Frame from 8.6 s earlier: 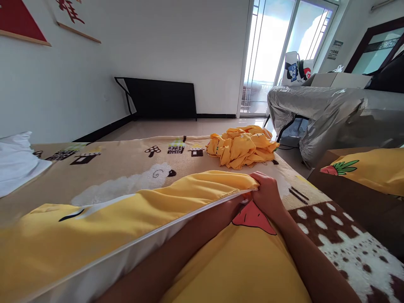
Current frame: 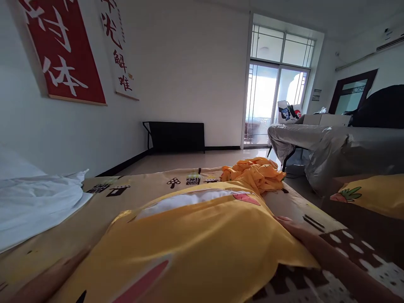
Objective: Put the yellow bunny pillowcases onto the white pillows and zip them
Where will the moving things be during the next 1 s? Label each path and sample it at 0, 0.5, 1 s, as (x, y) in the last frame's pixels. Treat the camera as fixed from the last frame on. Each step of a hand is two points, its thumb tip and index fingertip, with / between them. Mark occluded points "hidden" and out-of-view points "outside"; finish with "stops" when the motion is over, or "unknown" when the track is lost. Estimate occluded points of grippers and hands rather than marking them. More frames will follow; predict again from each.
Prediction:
white pillow in yellow bunny pillowcase: (177, 248) (154, 253) (161, 283)
right hand: (276, 219)/(268, 222) (275, 213)/(279, 220) (298, 253)/(287, 245)

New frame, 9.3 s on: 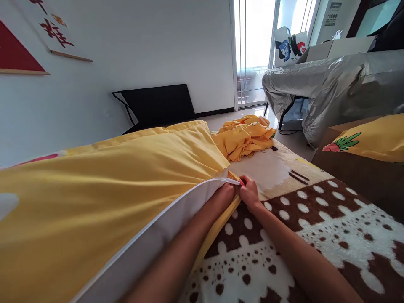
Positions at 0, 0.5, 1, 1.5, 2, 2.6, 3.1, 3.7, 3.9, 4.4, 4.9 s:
white pillow in yellow bunny pillowcase: (114, 206) (118, 204) (126, 201) (119, 204) (120, 206) (120, 212) (117, 213) (123, 209) (128, 207) stops
right hand: (239, 186)/(235, 184) (232, 185)/(233, 182) (237, 185)/(235, 183) (233, 184)/(233, 180) (234, 182)/(232, 183) (235, 183)/(232, 185) (231, 180)/(231, 185) (234, 186)/(232, 188) stops

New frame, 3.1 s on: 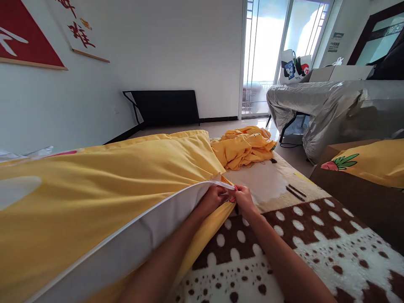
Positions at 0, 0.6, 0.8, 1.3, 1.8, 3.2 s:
white pillow in yellow bunny pillowcase: (114, 210) (120, 206) (125, 205) (126, 205) (126, 204) (129, 203)

